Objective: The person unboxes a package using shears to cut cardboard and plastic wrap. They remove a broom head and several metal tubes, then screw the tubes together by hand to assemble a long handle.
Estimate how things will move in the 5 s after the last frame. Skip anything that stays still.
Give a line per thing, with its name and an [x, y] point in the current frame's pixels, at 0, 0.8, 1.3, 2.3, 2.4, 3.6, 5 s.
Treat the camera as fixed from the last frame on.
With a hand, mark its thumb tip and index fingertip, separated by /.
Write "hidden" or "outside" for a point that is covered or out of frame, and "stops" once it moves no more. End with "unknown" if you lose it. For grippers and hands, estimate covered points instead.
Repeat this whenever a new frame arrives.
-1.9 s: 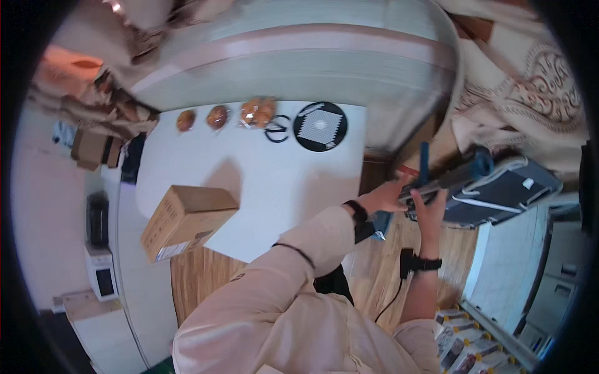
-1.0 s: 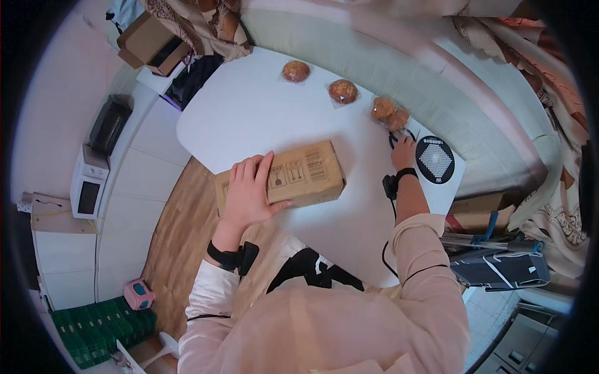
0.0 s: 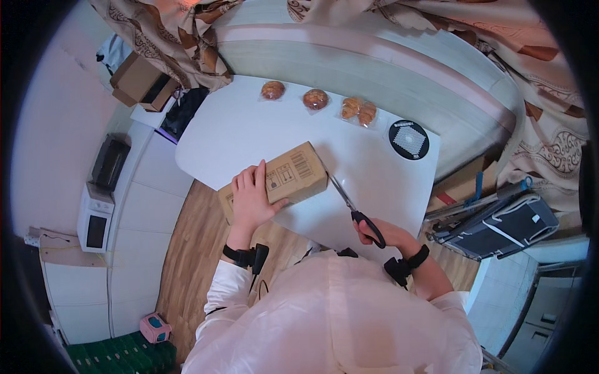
brown cardboard box: [276, 182] [277, 187] [278, 191] [298, 178] stops
black-handled shears: [357, 215] [344, 203] [354, 203] [420, 199] [405, 200] [390, 193] [400, 205]
left hand: [283, 200]/[263, 161] [285, 205]/[264, 168] [282, 208]/[269, 170] [271, 212]/[235, 178] [265, 210]/[238, 168] [302, 189]/[297, 154] [262, 157]/[264, 170]
right hand: [360, 222]/[362, 232] [343, 202]/[357, 221] [367, 202]/[371, 225] [404, 217]/[411, 206] [396, 218]/[404, 204] [392, 218]/[399, 200] [396, 217]/[410, 207]

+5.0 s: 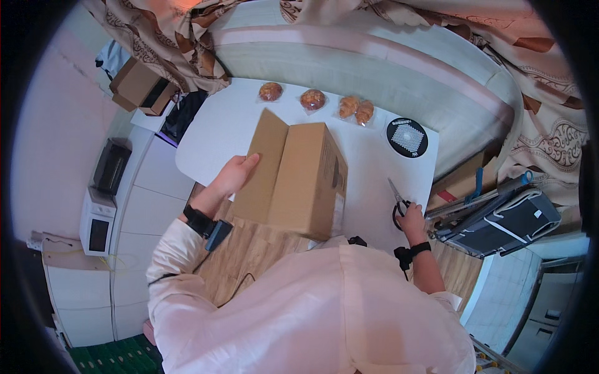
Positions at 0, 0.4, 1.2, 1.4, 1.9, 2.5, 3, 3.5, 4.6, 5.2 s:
brown cardboard box: [299, 180] [300, 152] [315, 159] [313, 163] [313, 159] [314, 168] [327, 173] [340, 184] [360, 179] [326, 155]
black-handled shears: [400, 203] [387, 217] stops
left hand: [261, 156]/[263, 170] [255, 152]/[273, 156] [269, 178]/[284, 176] [264, 181]/[279, 180] [267, 175]/[283, 174] [264, 179]/[280, 176] [276, 175]/[289, 182] [296, 193]/[298, 200] [307, 185]/[312, 187] [293, 174]/[307, 170]
right hand: [398, 216]/[411, 206] [394, 188]/[399, 176] [367, 143]/[362, 142] [372, 146]/[363, 148] [322, 194]/[319, 175] [359, 228]/[360, 226] [348, 199]/[336, 167] [351, 124]/[338, 108] [359, 147]/[363, 139] [374, 151]/[375, 144]

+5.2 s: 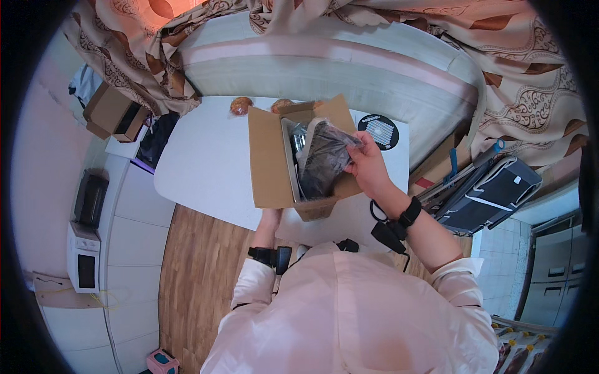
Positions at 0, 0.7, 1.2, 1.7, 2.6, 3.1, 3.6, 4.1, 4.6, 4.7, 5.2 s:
brown cardboard box: [301, 161] [293, 162] [274, 171] [302, 175] [302, 184] [281, 175] [277, 179] [269, 180] [272, 183] [279, 182] [303, 191]
plastic-wrapped broom head: [324, 157] [419, 142] [363, 182] [360, 183] [351, 188] [351, 188] [351, 188] [351, 188] [351, 188] [351, 188] hidden
bundle of metal tubes: [299, 142] [299, 142] [299, 142] [299, 142] [304, 184] [406, 161] [359, 164] [351, 161] [351, 161] [351, 161] hidden
green and white leaflet: hidden hidden hidden hidden hidden [353, 185] [361, 211] [362, 216] [363, 228] stops
left hand: [272, 183]/[284, 179] [248, 190]/[248, 177] [233, 201]/[229, 185] [261, 198]/[259, 183] [252, 201]/[251, 188] [230, 203]/[227, 190] [224, 206]/[220, 193] [220, 214]/[215, 201] [224, 216]/[219, 202] [229, 216]/[225, 202] [256, 222]/[253, 205]
right hand: [348, 146]/[348, 140] [463, 154]/[459, 148] [393, 173]/[389, 167] [324, 169]/[318, 160] [316, 190]/[322, 170] [448, 183]/[445, 176] [375, 186]/[376, 184] [372, 213]/[377, 200] [369, 213]/[368, 205] [368, 195]/[366, 188] [294, 182]/[286, 172]

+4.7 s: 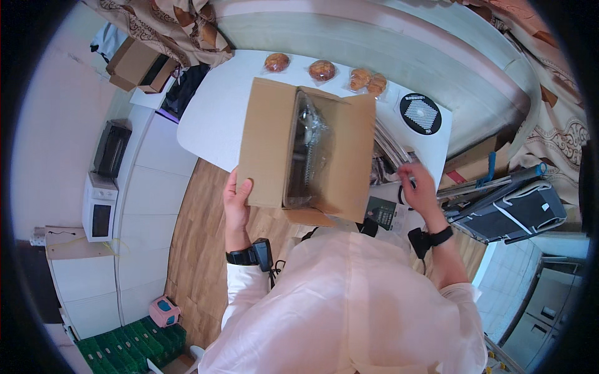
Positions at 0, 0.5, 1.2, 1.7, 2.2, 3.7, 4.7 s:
brown cardboard box: [307, 150] [337, 161] [314, 155] [312, 165] [322, 162] [355, 174] [312, 145]
small bag of plastic handle parts: hidden hidden [352, 158] [403, 148] hidden hidden hidden
beige dustpan: [307, 151] [307, 151] [307, 151] [307, 151] [307, 151] [345, 190] hidden
left hand: [248, 179]/[246, 163] [276, 189]/[275, 170] [248, 182]/[245, 164] [243, 197]/[239, 179] [259, 193]/[255, 174] [285, 181]/[283, 165] [232, 195]/[241, 172]
right hand: [399, 181]/[399, 173] [324, 148]/[317, 137] [381, 175]/[376, 152] [405, 158]/[403, 151] [339, 177]/[333, 170] [357, 180]/[356, 175] [343, 182]/[335, 171]

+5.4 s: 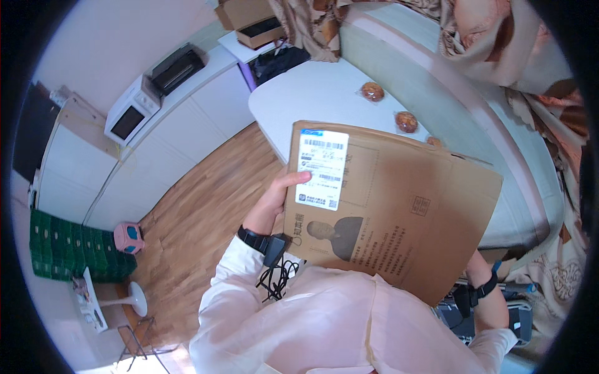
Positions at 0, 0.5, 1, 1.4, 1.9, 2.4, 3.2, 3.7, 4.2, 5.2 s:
brown cardboard box: [384, 208] [378, 202] [378, 202] [357, 196] [326, 141] [372, 134] stops
beige dustpan: hidden hidden hidden [452, 226] [465, 218] [446, 213] [399, 182] [416, 182] [371, 156] [336, 150]
large clear plastic bag: hidden hidden [469, 236] [455, 222] [470, 214] [448, 208] [308, 134] [324, 113] stops
left hand: [308, 172]/[317, 164] [313, 174]/[317, 161] [312, 174]/[320, 165] [285, 166]/[296, 167] [270, 143]/[281, 144] [314, 138]/[311, 134] [260, 140]/[265, 140] [329, 138]/[332, 129] [319, 136]/[317, 128] [329, 141]/[331, 135]
right hand: [440, 244]/[439, 227] [449, 226]/[448, 213] [454, 220]/[455, 209] [467, 223]/[471, 213] [482, 247]/[485, 242] [465, 240]/[466, 232] [430, 194]/[430, 188] [439, 215]/[441, 207] [395, 224]/[394, 216] [408, 251]/[425, 239]

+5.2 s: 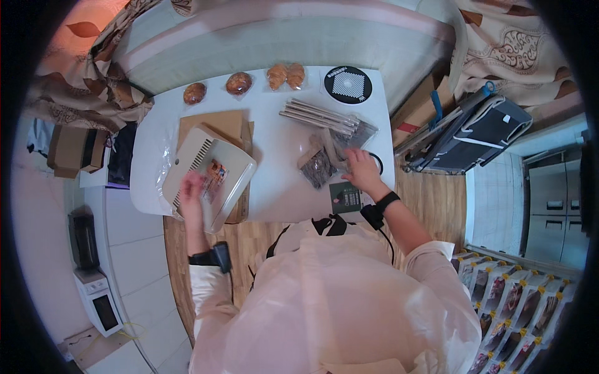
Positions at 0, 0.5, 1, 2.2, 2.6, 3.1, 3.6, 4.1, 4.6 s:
bundle of metal tubes: [320, 117] [320, 117] [320, 117] [320, 117] [320, 117] [320, 117] [301, 117] [258, 156] [234, 201]
small bag of plastic handle parts: [328, 150] [296, 148] [243, 167] [270, 188] [285, 178] [274, 181] [277, 187] stops
left hand: [194, 181]/[191, 173] [269, 173]/[272, 162] [237, 168]/[232, 148] [262, 185]/[255, 172] [288, 202]/[275, 176] [279, 196]/[271, 179] [278, 170]/[263, 158] [288, 158]/[272, 137] [273, 174]/[253, 149]
right hand: [348, 173]/[349, 150] [317, 158]/[315, 151] [304, 165]/[290, 135] [292, 203]/[282, 190] [297, 195]/[292, 183] [337, 141]/[341, 112] [339, 150]/[343, 124] [345, 172]/[361, 137] [327, 190]/[323, 162]

